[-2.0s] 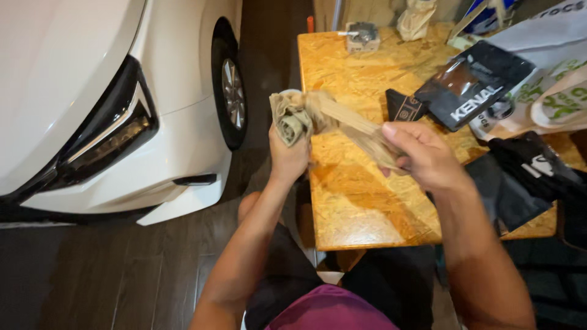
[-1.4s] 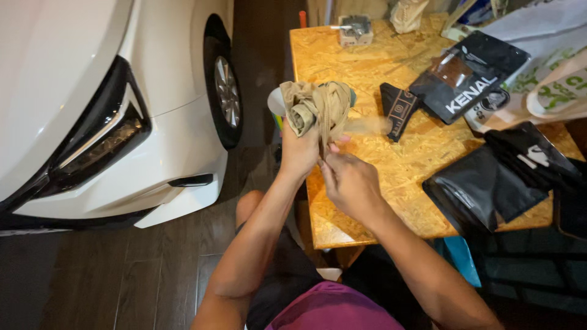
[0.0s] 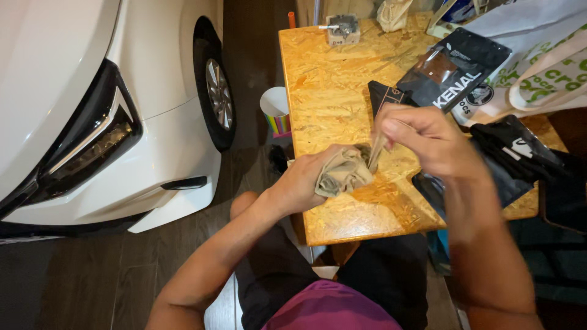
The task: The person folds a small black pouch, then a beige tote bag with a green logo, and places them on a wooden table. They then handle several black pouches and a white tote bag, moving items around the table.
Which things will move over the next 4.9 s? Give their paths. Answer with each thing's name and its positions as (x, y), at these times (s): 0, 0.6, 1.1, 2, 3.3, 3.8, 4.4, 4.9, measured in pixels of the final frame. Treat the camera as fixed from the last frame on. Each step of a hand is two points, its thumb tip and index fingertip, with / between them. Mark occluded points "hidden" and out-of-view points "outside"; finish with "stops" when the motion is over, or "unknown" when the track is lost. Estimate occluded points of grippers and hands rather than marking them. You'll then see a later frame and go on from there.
beige tote bag with green logo: (345, 171) (341, 193) (341, 198) (352, 207) (366, 222) (370, 216) (366, 217) (352, 210)
left hand: (341, 190)/(354, 151) (335, 200)/(345, 170) (333, 195)/(339, 176) (358, 165)/(362, 177) (378, 189)/(382, 195) (380, 200)/(383, 199) (370, 207)/(374, 195) (350, 193)/(350, 188)
right hand: (390, 127)/(383, 146) (346, 159)/(350, 168) (341, 182)/(344, 179) (357, 205)/(358, 193) (391, 199)/(394, 203) (372, 202)/(387, 200) (366, 199)/(371, 189) (367, 200)/(370, 203)

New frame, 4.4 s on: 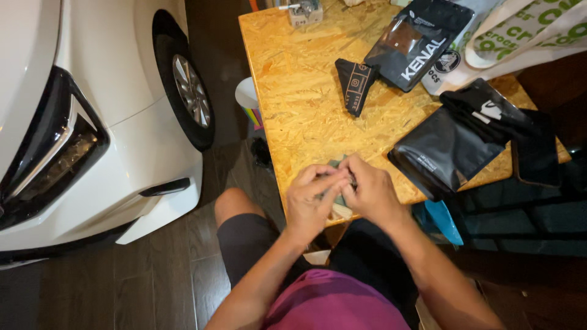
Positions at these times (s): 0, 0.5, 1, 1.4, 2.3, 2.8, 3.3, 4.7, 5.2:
beige tote bag with green logo: (340, 194) (327, 189) (330, 189) (331, 186) (402, 85) (412, 98) (532, 91) stops
small black triangular folded pouch: (353, 83) (353, 83) (353, 83) (353, 83) (362, 85) (382, 104) (385, 111) (378, 98) (341, 110)
black fabric bag with white logo: (484, 113) (484, 113) (484, 113) (484, 113) (484, 113) (478, 110) (478, 94) (399, 110) (361, 120)
large black plastic pouch: (445, 151) (445, 151) (445, 151) (445, 151) (445, 151) (445, 151) (445, 151) (458, 105) (256, 94)
left hand: (343, 184)/(345, 171) (323, 173)/(322, 168) (325, 170)/(311, 174) (318, 165)/(308, 171) (370, 79)/(362, 59) (398, 124)/(406, 76) (380, 133)/(384, 69) (462, 185)/(426, 131) (260, 133)/(260, 124)
right hand: (340, 177)/(344, 166) (341, 178)/(344, 181) (355, 201)/(365, 197) (357, 202)/(365, 198) (411, 130)/(431, 91) (479, 118)/(484, 97) (483, 104)/(484, 77) (502, 49)/(491, 42) (353, 136)/(358, 90)

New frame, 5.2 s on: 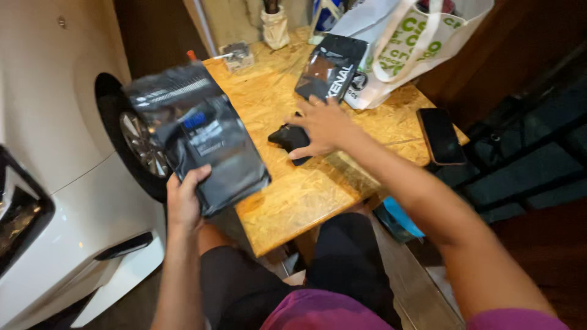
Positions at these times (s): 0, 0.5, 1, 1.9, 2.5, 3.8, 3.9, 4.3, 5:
small black triangular folded pouch: (280, 138) hidden hidden (381, 127) stops
black fabric bag with white logo: (297, 143) (380, 137) (420, 141) stops
large black plastic pouch: (197, 138) (330, 158) (342, 158) (347, 147) (360, 136) (361, 130) (361, 130) (361, 130) (355, 139)
black KENAL pouch: (331, 70) (331, 70) (331, 70) (328, 81) (326, 113) (306, 126) (306, 131) (308, 129) (312, 178)
left hand: (207, 172)/(206, 163) (319, 167)/(311, 156) (335, 185)/(317, 152) (324, 94)/(320, 73) (314, 143)/(313, 104) (296, 110)/(294, 93) (300, 128)/(295, 97) (306, 135)/(304, 112) (301, 176)/(305, 153)
right hand: (294, 158)/(291, 118) (371, 151)/(378, 115) (352, 154)/(350, 106) (366, 159)/(366, 123) (379, 151)/(383, 96) (310, 123)/(313, 110) (313, 133)/(318, 118) (322, 98)/(325, 66) (355, 139)/(373, 116)

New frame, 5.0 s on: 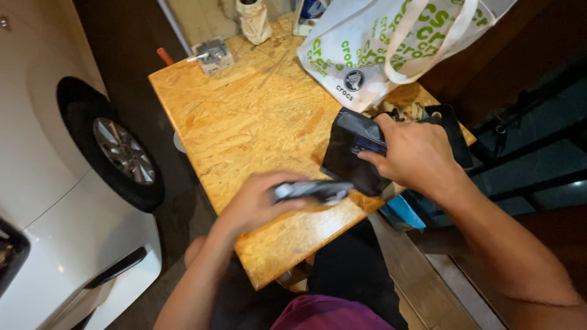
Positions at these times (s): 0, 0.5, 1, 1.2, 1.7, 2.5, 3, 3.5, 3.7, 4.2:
large black plastic pouch: (360, 151) (373, 152) (368, 152) (373, 149) (378, 131) (378, 139) stops
black KENAL pouch: (312, 192) (346, 185) (352, 183) (349, 185) (350, 183) (322, 199) stops
white Crocs tote bag: (394, 44) (394, 44) (394, 44) (394, 44) (394, 44) (407, 21) outside outside outside outside
left hand: (305, 207)/(308, 179) (333, 183)/(329, 158) (343, 208)/(336, 136) (338, 210)/(329, 133) (331, 215)/(318, 139) (265, 145)/(280, 115) outside outside outside outside
right hand: (364, 158)/(383, 131) (362, 198)/(414, 129) (355, 197)/(403, 150) (360, 203)/(419, 137) (366, 197)/(424, 122) outside (350, 28)/(338, 15) outside outside outside

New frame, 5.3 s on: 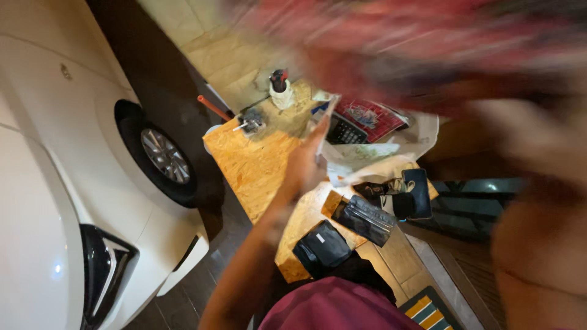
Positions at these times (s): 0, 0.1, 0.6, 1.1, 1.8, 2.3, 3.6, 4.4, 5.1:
white Crocs tote bag: (378, 147) (365, 163) (386, 136) (388, 140) (396, 139) (390, 147) (403, 113) (400, 122) (387, 120)
red plaid notebooks: (282, 112) (270, 111) (269, 173) (291, 184) stops
red plaid notebooks: (369, 117) (369, 117) (369, 117) (382, 120) (385, 130) (370, 138) (294, 176) (283, 178) (289, 183)
left hand: (319, 162)/(324, 122) (330, 171)/(329, 144) (339, 151)/(337, 129) (323, 162)/(329, 120) (349, 150)/(348, 104) (338, 163)/(337, 118) (283, 191)/(273, 180) (272, 188)/(259, 182) (269, 188)/(253, 172)

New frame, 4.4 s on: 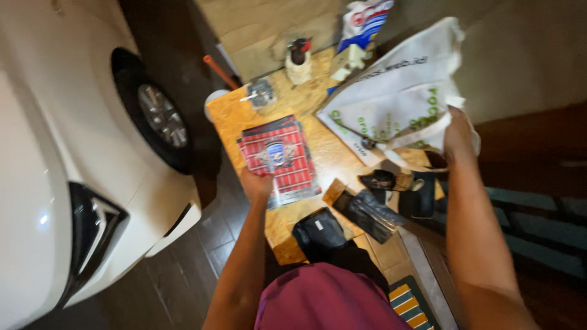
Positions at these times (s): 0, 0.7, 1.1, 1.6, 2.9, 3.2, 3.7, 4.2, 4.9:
white Crocs tote bag: (404, 99) (389, 97) (397, 126) (374, 144) (362, 151) (364, 159) (358, 154) (361, 150) (383, 123)
red plaid notebooks: (280, 162) (286, 167) (315, 187) stops
left hand: (271, 173)/(258, 166) (268, 172)/(251, 157) (357, 123)/(355, 99) (300, 136)/(313, 114) (316, 184)/(342, 144) (306, 177)/(316, 130) (313, 182)/(321, 133) (319, 185)/(320, 134) (343, 115)/(345, 65)
right hand: (443, 106)/(439, 104) (437, 109)/(434, 96) (375, 154)/(368, 136) (405, 156)/(397, 141) (330, 160)/(332, 142) (317, 170)/(316, 149) (334, 178)/(321, 164) (345, 171)/(333, 161) (432, 154)/(449, 151)

